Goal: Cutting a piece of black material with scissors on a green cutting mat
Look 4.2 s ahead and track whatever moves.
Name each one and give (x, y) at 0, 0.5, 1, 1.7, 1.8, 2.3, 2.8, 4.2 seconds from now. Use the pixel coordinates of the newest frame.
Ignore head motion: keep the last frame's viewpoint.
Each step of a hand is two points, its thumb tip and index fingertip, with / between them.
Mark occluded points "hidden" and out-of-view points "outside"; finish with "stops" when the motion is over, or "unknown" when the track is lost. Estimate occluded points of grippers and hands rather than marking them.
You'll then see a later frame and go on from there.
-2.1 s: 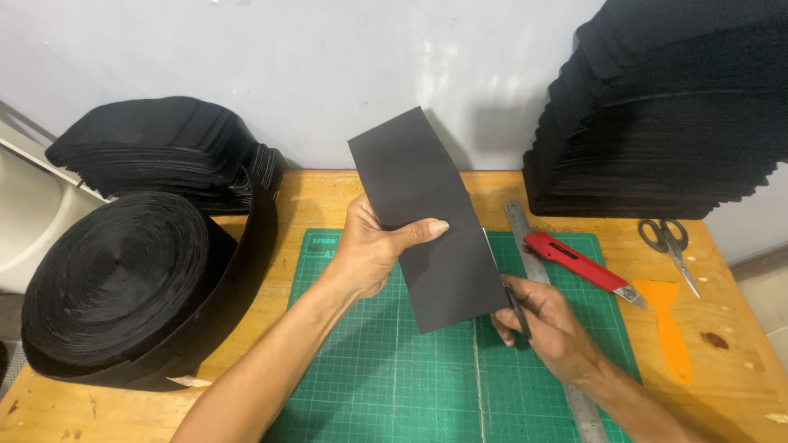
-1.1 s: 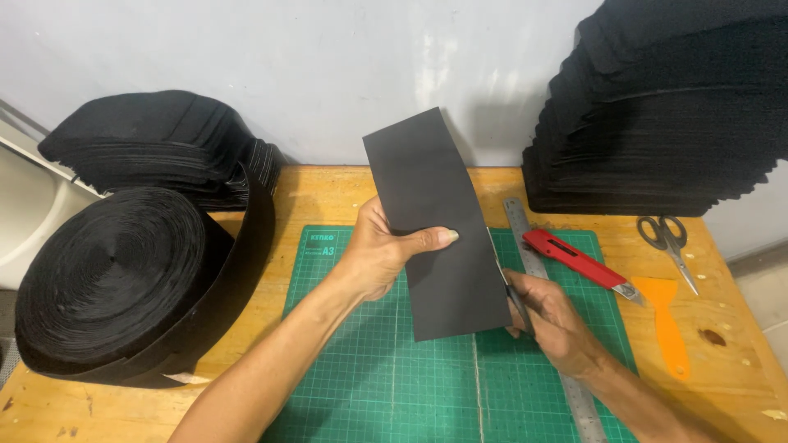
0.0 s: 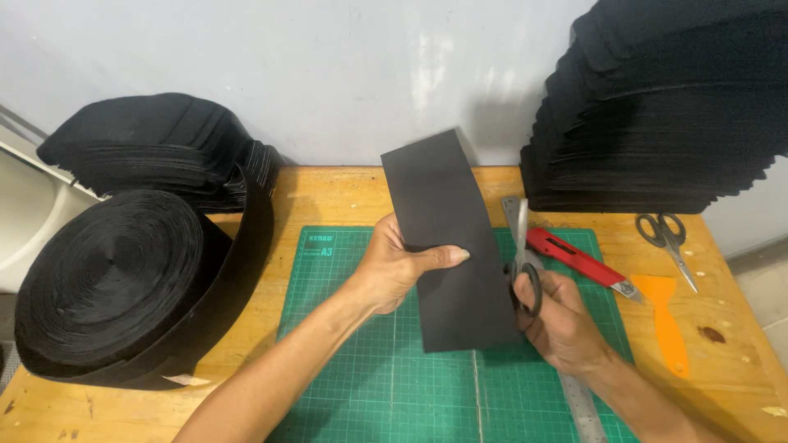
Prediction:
black rectangular fabric piece: (449, 239) (445, 244) (444, 244) (452, 253) (458, 262) (459, 263) (465, 268) (450, 280)
large black-handled scissors: (522, 260) (509, 272) (506, 275) (509, 275) (512, 271) (512, 271) (524, 259) (497, 283)
left hand: (462, 255)/(454, 229) (446, 232)/(440, 212) (445, 228)/(440, 208) (451, 238)/(447, 215) (458, 246)/(451, 227) (458, 247)/(452, 226) (462, 248)/(457, 233) (453, 228)/(439, 222)
right hand: (518, 278)/(495, 292) (512, 299)/(501, 297) (501, 292)/(494, 311) (505, 289)/(482, 293) (506, 285)/(479, 283) (504, 283)/(482, 289) (520, 273)/(511, 297) (492, 298)/(501, 317)

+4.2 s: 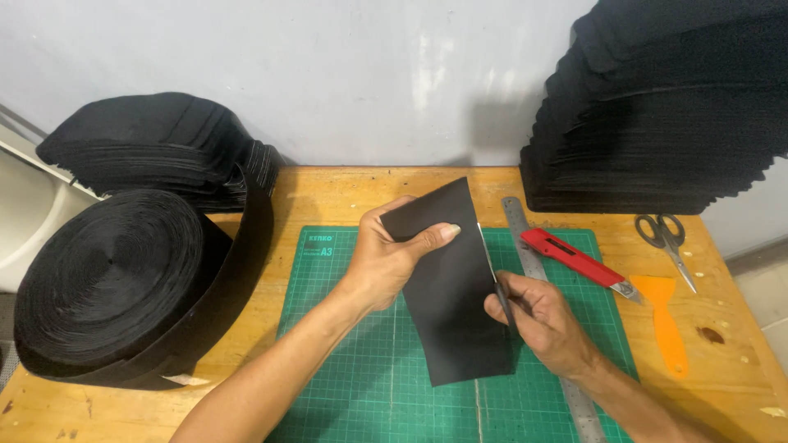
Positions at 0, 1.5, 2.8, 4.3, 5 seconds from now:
black rectangular fabric piece: (451, 281) (458, 301) (393, 220) (440, 244) (428, 233)
large black-handled scissors: (497, 283) (504, 274) (603, 201) (547, 240) (493, 279)
left hand: (454, 228)/(439, 222) (474, 264)/(468, 248) (381, 160)/(371, 166) (476, 250)/(471, 230) (468, 233)/(461, 223)
right hand: (492, 299)/(501, 318) (494, 298)/(496, 310) (599, 221)/(557, 214) (523, 263)/(535, 243) (485, 311)/(491, 317)

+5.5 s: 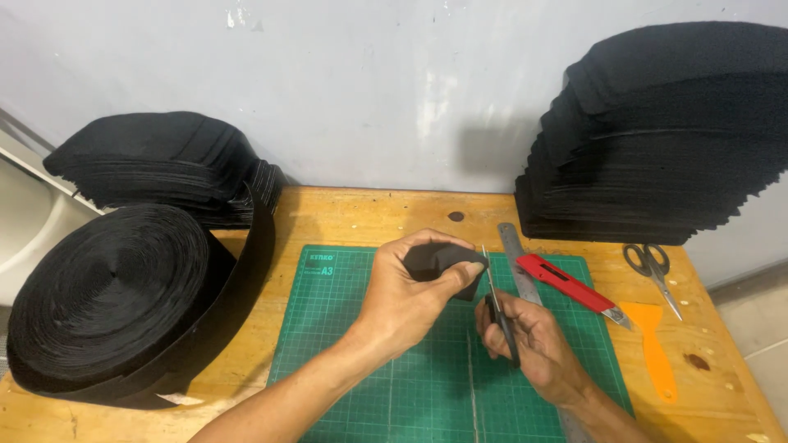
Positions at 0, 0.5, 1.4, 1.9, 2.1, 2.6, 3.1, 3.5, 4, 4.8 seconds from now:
right hand: (487, 329)/(482, 336) (485, 327)/(481, 335) (485, 330)/(487, 341) (484, 333)/(482, 336) (484, 329)/(482, 333) (486, 326)/(477, 330) (478, 324)/(468, 319) (477, 321)/(467, 320) (478, 323)/(454, 306) (480, 328)/(483, 335)

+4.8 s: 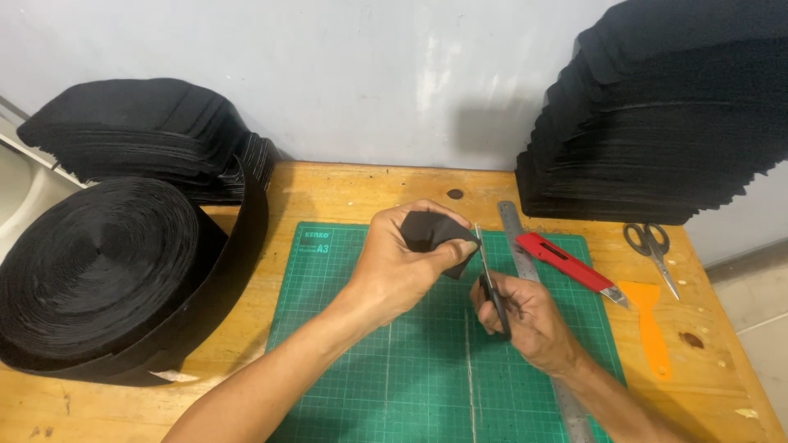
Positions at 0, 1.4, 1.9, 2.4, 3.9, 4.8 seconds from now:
black rectangular fabric piece: (436, 236) (429, 241) (432, 249) (452, 282) (462, 317) (465, 323)
large black-handled scissors: (489, 282) (489, 294) (521, 268) (514, 271) (493, 283) (488, 281)
left hand: (473, 243)/(467, 234) (456, 252)/(439, 234) (466, 242)/(456, 230) (478, 244)/(470, 238) (480, 236)/(467, 235) (475, 229)/(450, 234)
right hand: (480, 308)/(482, 315) (484, 315)/(489, 332) (520, 296)/(505, 308) (504, 298)/(491, 300) (484, 300)/(464, 300) (482, 296)/(459, 302)

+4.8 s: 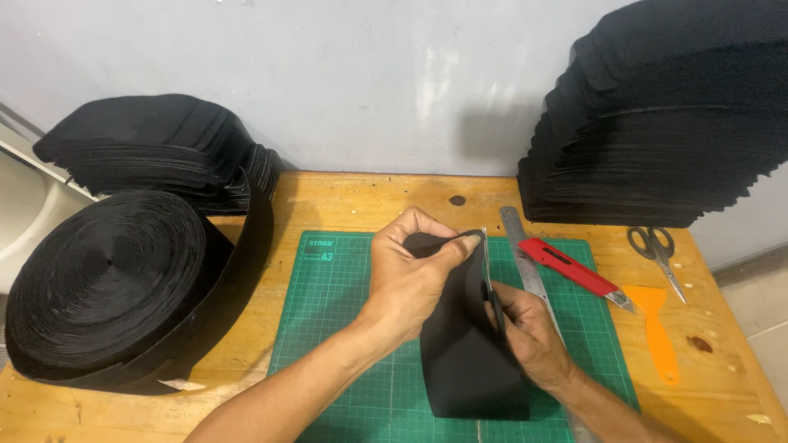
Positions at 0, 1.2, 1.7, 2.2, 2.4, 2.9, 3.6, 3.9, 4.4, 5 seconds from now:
black rectangular fabric piece: (467, 330) (469, 345) (470, 346) (470, 346) (469, 347) (469, 346) (469, 346) (470, 347) (464, 346) (418, 337)
large black-handled scissors: (490, 288) (489, 286) (491, 289) (493, 288) (491, 286) (492, 286) (492, 285) (490, 285) (491, 284) (513, 279)
left hand: (475, 236)/(451, 242) (474, 240)/(450, 247) (473, 242)/(451, 247) (475, 241)/(450, 247) (475, 240)/(450, 246) (474, 241)/(452, 247) (475, 242)/(452, 246) (476, 243)/(451, 247) (475, 243)/(452, 247) (465, 252)/(436, 224)
right hand: (484, 303)/(462, 309) (484, 302)/(489, 322) (483, 304)/(483, 320) (485, 304)/(479, 317) (483, 301)/(486, 319) (485, 302)/(489, 319) (486, 303)/(477, 312) (480, 301)/(457, 296) (486, 298)/(499, 323) (513, 301)/(505, 324)

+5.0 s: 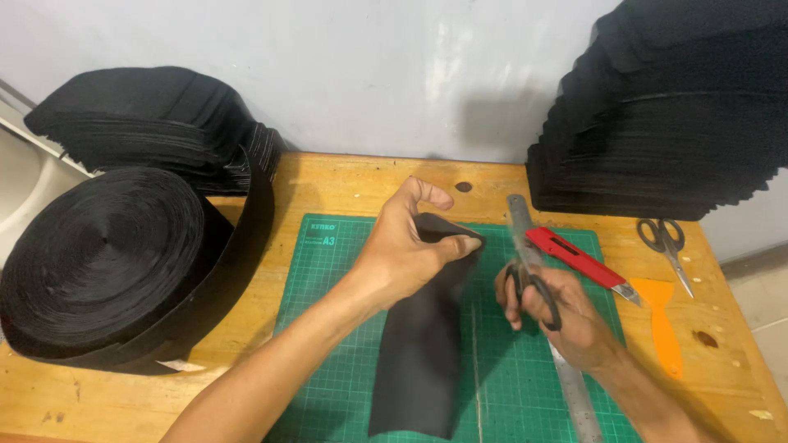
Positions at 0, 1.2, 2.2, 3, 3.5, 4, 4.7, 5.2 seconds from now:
black rectangular fabric piece: (424, 326) (385, 326) (384, 330) (383, 331) (383, 330) (407, 322) (426, 326) (433, 328)
large black-handled scissors: (523, 269) (506, 285) (493, 293) (491, 295) (495, 286) (495, 285) (506, 281) (500, 282)
left hand: (475, 240)/(446, 210) (451, 252)/(428, 209) (448, 261)/(432, 220) (448, 264)/(432, 221) (448, 263)/(434, 221) (457, 239)/(433, 206) (474, 237)/(454, 207) (480, 237)/(459, 208)
right hand: (524, 293)/(513, 315) (502, 313)/(512, 327) (481, 325)/(513, 339) (479, 322)/(510, 341) (483, 307)/(511, 329) (491, 312)/(495, 325) (499, 298)/(501, 321) (489, 304)/(500, 331)

